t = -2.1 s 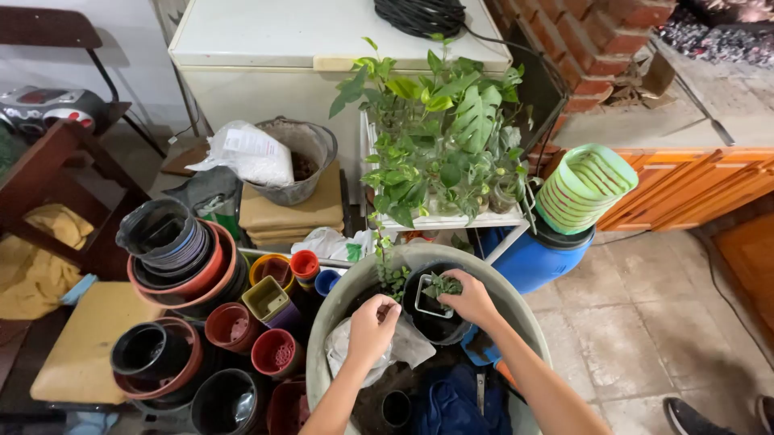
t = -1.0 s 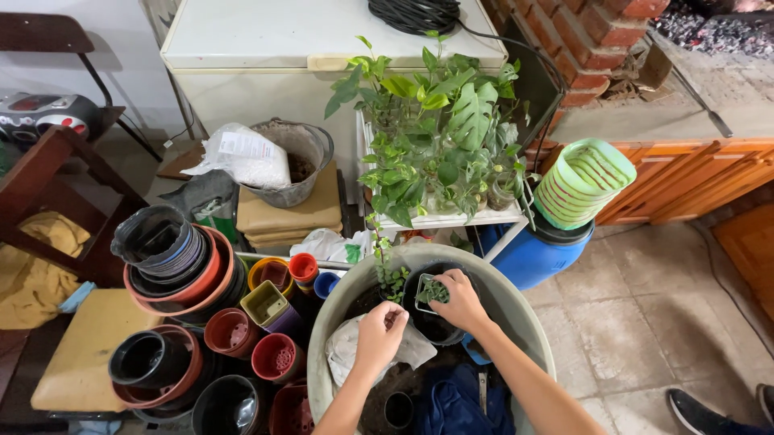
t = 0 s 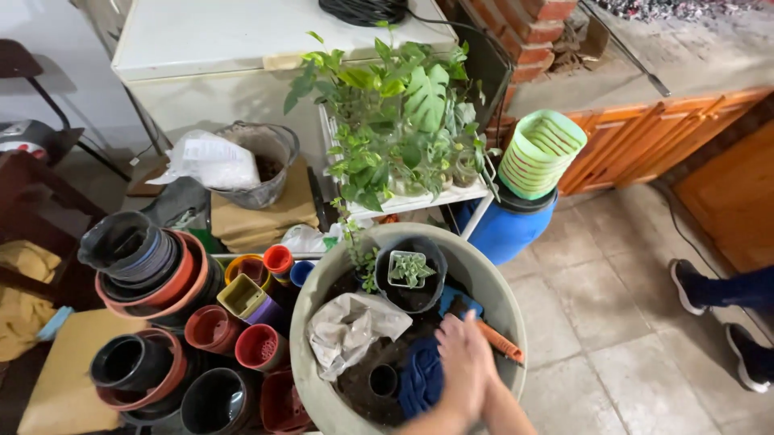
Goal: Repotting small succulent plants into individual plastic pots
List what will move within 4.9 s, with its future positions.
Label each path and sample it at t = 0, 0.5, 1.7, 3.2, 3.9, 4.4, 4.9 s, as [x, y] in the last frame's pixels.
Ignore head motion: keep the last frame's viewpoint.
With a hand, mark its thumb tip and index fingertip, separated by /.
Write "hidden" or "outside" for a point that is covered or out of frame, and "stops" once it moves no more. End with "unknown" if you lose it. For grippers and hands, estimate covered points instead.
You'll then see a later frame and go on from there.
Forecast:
blue trowel with orange handle: [472, 318] [472, 318] [461, 306] [438, 279] [457, 302] [493, 320] [451, 277]
left hand: [471, 329]/[461, 322] [489, 348]/[489, 354] [408, 262]/[411, 252] [400, 269]/[411, 256] stops
right hand: [478, 336]/[473, 320] [469, 311]/[483, 301] [466, 326]/[465, 321] [475, 276]/[475, 282] [465, 325]/[466, 318] [524, 346]/[517, 336] [489, 292]/[489, 299]

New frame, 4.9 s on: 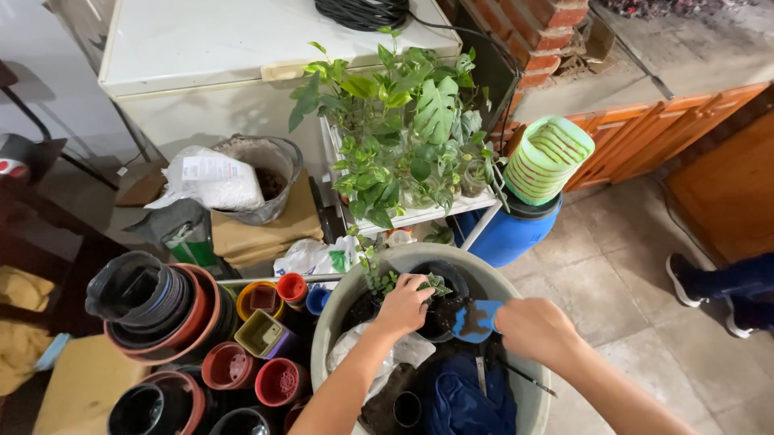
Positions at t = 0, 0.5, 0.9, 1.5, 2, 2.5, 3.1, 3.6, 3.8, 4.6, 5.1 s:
blue trowel with orange handle: [483, 320] [516, 330] [494, 335] [494, 323] [507, 331] [482, 323] [523, 302] [479, 264] [477, 264] [457, 260] [495, 266]
right hand: [521, 333]/[521, 340] [572, 353]/[560, 361] [514, 349]/[511, 349] [526, 343]/[516, 342] [539, 356]/[528, 352] [495, 344]/[495, 332] [561, 324]/[555, 304] [516, 268]/[504, 253] [512, 264]/[497, 251] [484, 259]/[472, 249] [552, 283]/[528, 263]

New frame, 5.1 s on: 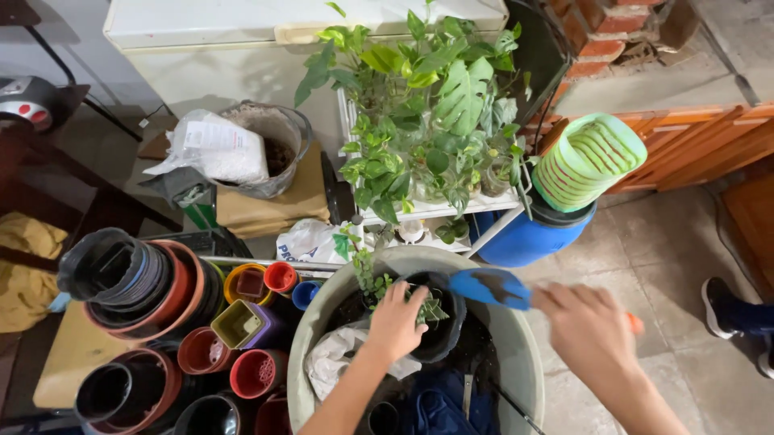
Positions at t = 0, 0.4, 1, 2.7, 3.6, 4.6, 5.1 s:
small white square pot with succulent: [426, 308] [430, 307] [432, 305] [427, 312] [416, 309] [419, 325] [419, 317]
blue trowel with orange handle: [498, 290] [506, 358] [473, 332] [513, 395] [512, 385] [509, 393] [508, 397]
left hand: [425, 326]/[425, 286] [412, 327]/[432, 279] [413, 322]/[433, 276] [415, 335]/[430, 286] [444, 331]/[401, 290] [407, 348]/[426, 293] [418, 341]/[421, 301]
right hand: [561, 321]/[537, 294] [551, 401]/[536, 386] [487, 357]/[484, 349] [499, 401]/[510, 380] [545, 429]/[541, 402] unknown

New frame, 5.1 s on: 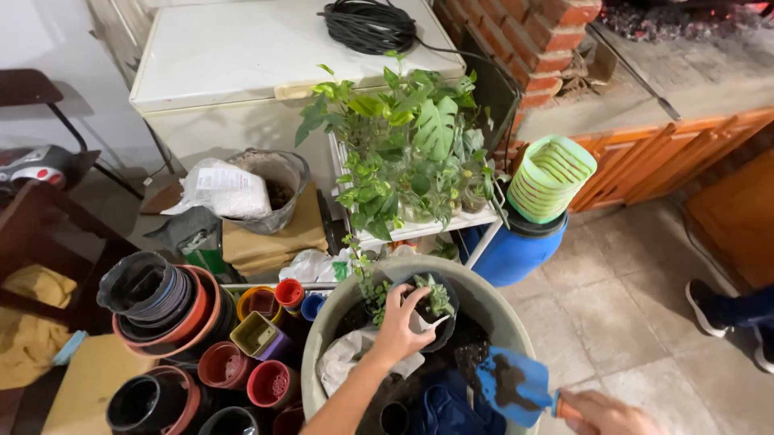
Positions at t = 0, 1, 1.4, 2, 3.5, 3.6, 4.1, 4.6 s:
small white square pot with succulent: [431, 307] [434, 299] [474, 318] [489, 302] [516, 308] [518, 312] [486, 342] [476, 356]
blue trowel with orange handle: [520, 388] [481, 359] [485, 343] [501, 286] stops
left hand: [432, 329]/[431, 293] [442, 330]/[423, 292] [467, 351]/[455, 303] [461, 297]/[472, 275] [490, 298]/[501, 276] [482, 308]/[495, 282] [467, 351]/[471, 315] [455, 364]/[463, 328]
right hand: [575, 425]/[559, 394] [502, 368]/[499, 364] [467, 359]/[480, 286] [477, 341]/[501, 274] [500, 346]/[533, 281] [498, 348]/[532, 286] [468, 372]/[507, 319] [463, 385]/[493, 330]

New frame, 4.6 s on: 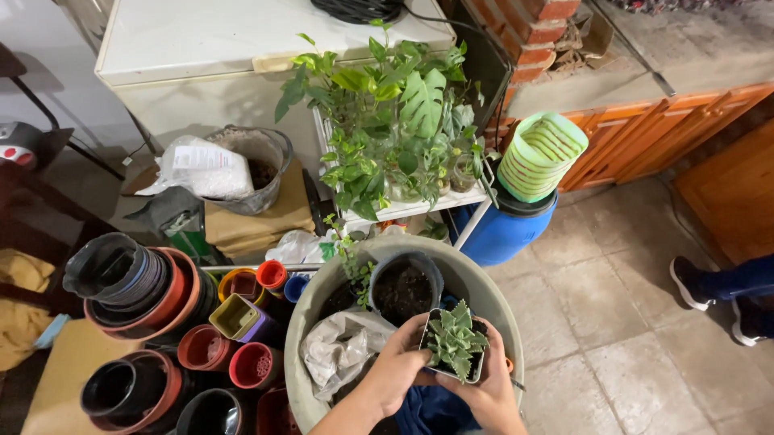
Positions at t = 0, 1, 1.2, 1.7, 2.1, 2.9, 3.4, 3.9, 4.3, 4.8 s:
small white square pot with succulent: [453, 344] [447, 342] [447, 340] [443, 349] [449, 341] [454, 325] [451, 319] [445, 346] [446, 351] [444, 372]
left hand: [432, 353]/[441, 316] [454, 334]/[445, 314] [452, 327]/[447, 311] [448, 340]/[447, 311] [449, 339]/[453, 310] [455, 353]/[431, 293] [448, 342]/[442, 296] [439, 368]/[448, 323] [438, 374]/[445, 331] [426, 389]/[446, 352]
right hand: [440, 374]/[472, 317] [462, 361]/[459, 315] [459, 357]/[457, 314] [465, 348]/[450, 336] [466, 337]/[455, 330] [469, 327]/[465, 317] [464, 330]/[460, 310] [469, 319]/[448, 316] [462, 327]/[451, 332] [454, 337]/[446, 344]

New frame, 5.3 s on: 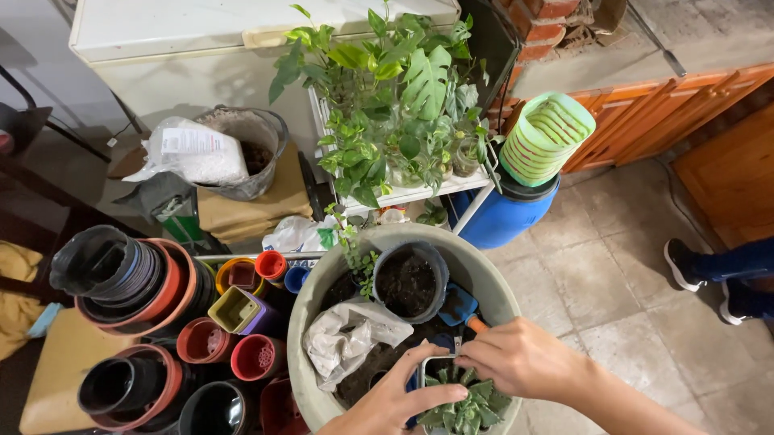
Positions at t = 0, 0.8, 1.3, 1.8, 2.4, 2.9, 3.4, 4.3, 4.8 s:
small white square pot with succulent: [458, 398] [471, 404] [466, 385] [418, 288] [425, 289] [433, 290] [435, 283] [441, 282] [435, 287]
left hand: outside/[465, 386] outside/[480, 387] [454, 409]/[469, 361] [428, 319]/[406, 261] [437, 321]/[411, 256] [437, 319]/[418, 248] [443, 312]/[420, 239] [445, 310]/[425, 240] [437, 321]/[424, 250]
right hand: [460, 361]/[474, 361] [458, 360]/[468, 363] [443, 335]/[465, 333] [455, 323]/[456, 295] [446, 310]/[452, 302] [444, 311]/[443, 305] [446, 307]/[437, 292] [440, 310]/[437, 304] [464, 317]/[471, 295]

